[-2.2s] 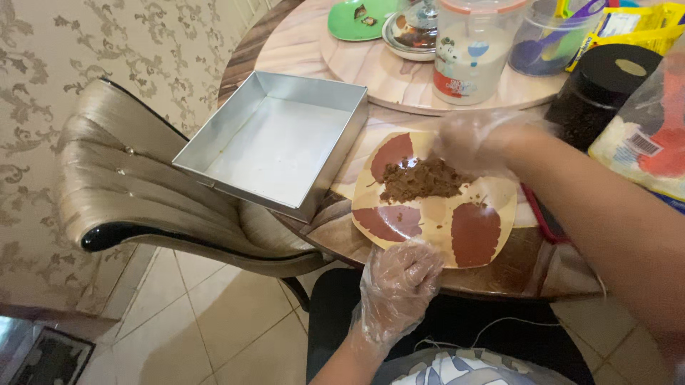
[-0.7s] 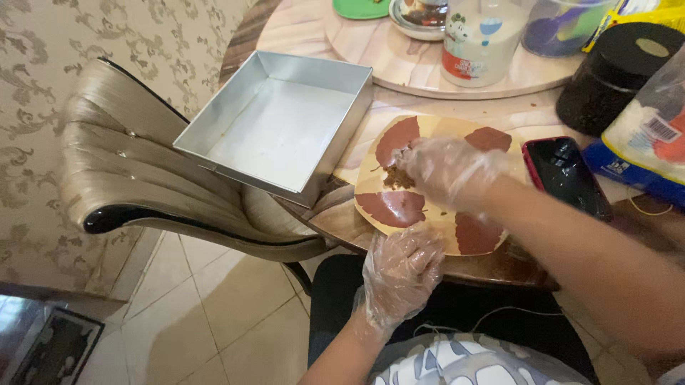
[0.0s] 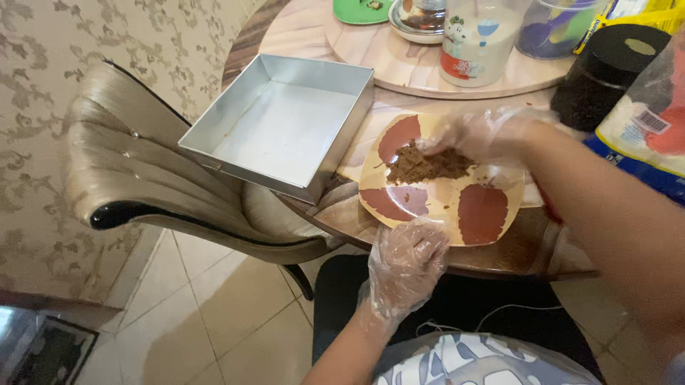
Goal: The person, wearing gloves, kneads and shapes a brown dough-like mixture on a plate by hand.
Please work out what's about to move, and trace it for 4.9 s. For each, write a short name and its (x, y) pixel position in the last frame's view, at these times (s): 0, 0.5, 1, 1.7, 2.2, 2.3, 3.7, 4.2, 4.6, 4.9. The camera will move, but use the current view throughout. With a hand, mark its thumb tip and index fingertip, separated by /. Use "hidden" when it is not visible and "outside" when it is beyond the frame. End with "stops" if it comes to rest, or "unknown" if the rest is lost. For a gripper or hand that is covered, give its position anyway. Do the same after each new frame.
right hand: (445, 151)/(434, 162) (445, 164)/(438, 163) (455, 159)/(446, 160) (450, 163)/(455, 156) (455, 177)/(453, 168) (454, 183)/(454, 169) (476, 173)/(479, 171) (470, 161)/(475, 152) (463, 187)/(458, 190) (443, 177)/(449, 150)

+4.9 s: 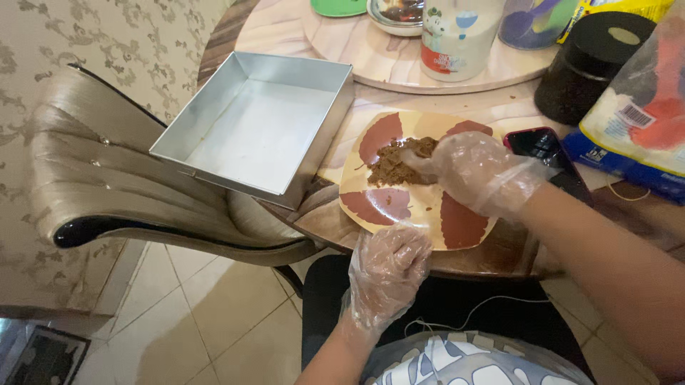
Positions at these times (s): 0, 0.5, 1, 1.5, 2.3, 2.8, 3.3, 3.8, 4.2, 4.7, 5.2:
brown dough mixture: (402, 163) (401, 162) (402, 163) (400, 166) (400, 165) (417, 165) (417, 165) (422, 160) (417, 160) (420, 168) (423, 156)
left hand: (423, 247)/(425, 242) (424, 245)/(429, 243) (425, 245)/(428, 244) (424, 248)/(428, 243) (425, 244)/(425, 245) (423, 247)/(429, 243) (417, 170)/(417, 149) (413, 176)/(425, 119) (422, 168)/(418, 158) (414, 166)/(406, 164) (420, 145)/(421, 132)
right hand: (432, 172)/(437, 144) (434, 177)/(404, 174) (392, 162)/(440, 155) (411, 169)/(402, 171) (436, 167)/(440, 168) (494, 102)/(447, 104) (520, 73)/(481, 80) (438, 163)/(421, 153) (424, 181)/(430, 176) (425, 181)/(430, 175) (437, 144)/(424, 138)

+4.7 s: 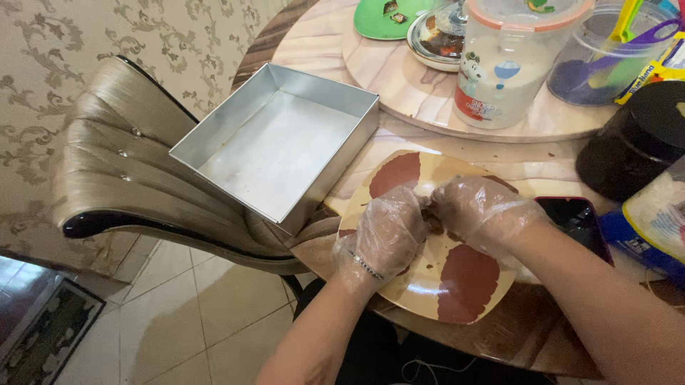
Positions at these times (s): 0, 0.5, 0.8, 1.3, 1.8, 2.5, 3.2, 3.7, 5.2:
brown dough mixture: (430, 216) (436, 205) (420, 232) (429, 220) (419, 220) (423, 229) (422, 225) (427, 211) (404, 204)
left hand: (420, 217)/(413, 213) (430, 198)/(434, 184) (421, 216)/(423, 208) (422, 264)/(405, 238) (411, 240)/(404, 231) (416, 235)/(410, 226) (418, 243)/(412, 233) (413, 227)/(409, 230) (358, 202)/(362, 198)
right hand: (431, 234)/(439, 227) (450, 196)/(439, 186) (433, 216)/(425, 211) (456, 227)/(444, 184) (435, 236)/(444, 223) (441, 217)/(419, 207) (439, 237)/(434, 230) (436, 206)/(434, 188) (434, 229)/(428, 226)

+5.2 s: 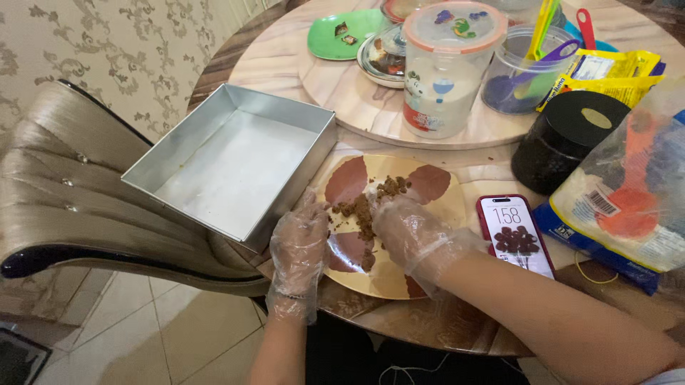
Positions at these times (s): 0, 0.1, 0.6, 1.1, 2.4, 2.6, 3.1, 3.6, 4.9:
brown dough mixture: (367, 212) (368, 212) (378, 211) (378, 211) (395, 194) (398, 212) (370, 222) (360, 247) (374, 242)
left hand: (323, 214)/(327, 209) (323, 214)/(327, 208) (317, 213)/(319, 204) (310, 221)/(316, 204) (328, 227)/(329, 215) (323, 234)/(321, 218) (332, 224)/(334, 218) (308, 227)/(306, 199) (310, 227)/(317, 210)
right hand: (396, 234)/(391, 231) (398, 232)/(394, 229) (489, 165)/(458, 152) (424, 194)/(414, 188) (399, 188)/(401, 183) (405, 201)/(401, 191) (316, 184)/(318, 193) (327, 250)/(335, 251) (333, 245)/(349, 237)

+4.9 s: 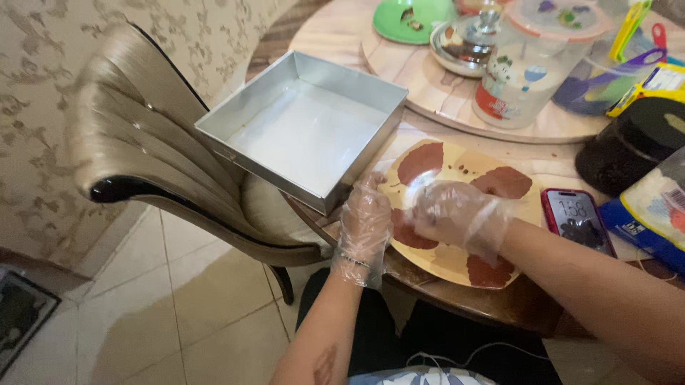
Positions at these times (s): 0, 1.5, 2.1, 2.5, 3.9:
brown dough mixture: (439, 219) (436, 216) (452, 198) (444, 217) (449, 213)
right hand: (402, 216)/(416, 212) (434, 197)/(440, 208) (423, 185)/(436, 199) (426, 194)/(437, 203) (428, 210)/(436, 211)

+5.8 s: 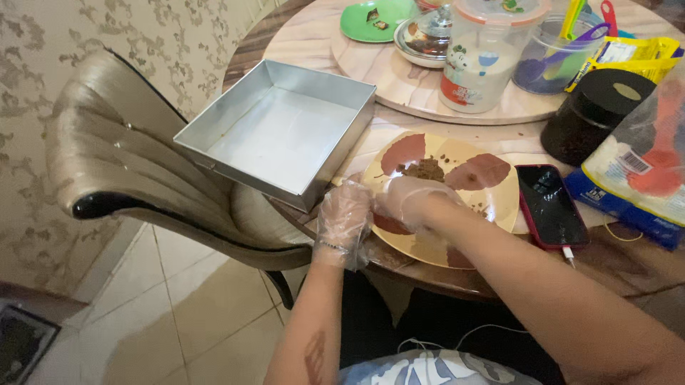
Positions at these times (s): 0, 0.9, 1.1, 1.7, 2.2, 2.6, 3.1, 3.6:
brown dough mixture: (424, 178) (416, 197) (412, 210) (414, 203) (410, 206) (412, 203) (415, 205) (407, 205)
left hand: (359, 186)/(365, 178) (362, 205)/(362, 194) (364, 188)/(364, 180) (364, 186)/(366, 177) (364, 185)/(366, 181) (364, 182)/(367, 183) (367, 195)/(364, 190) (363, 184)/(361, 180)
right hand: (381, 200)/(398, 210) (393, 165)/(393, 170) (401, 175)/(409, 185) (394, 163)/(406, 173) (381, 186)/(382, 197) (398, 185)/(403, 199) (398, 173)/(406, 183) (389, 183)/(398, 186)

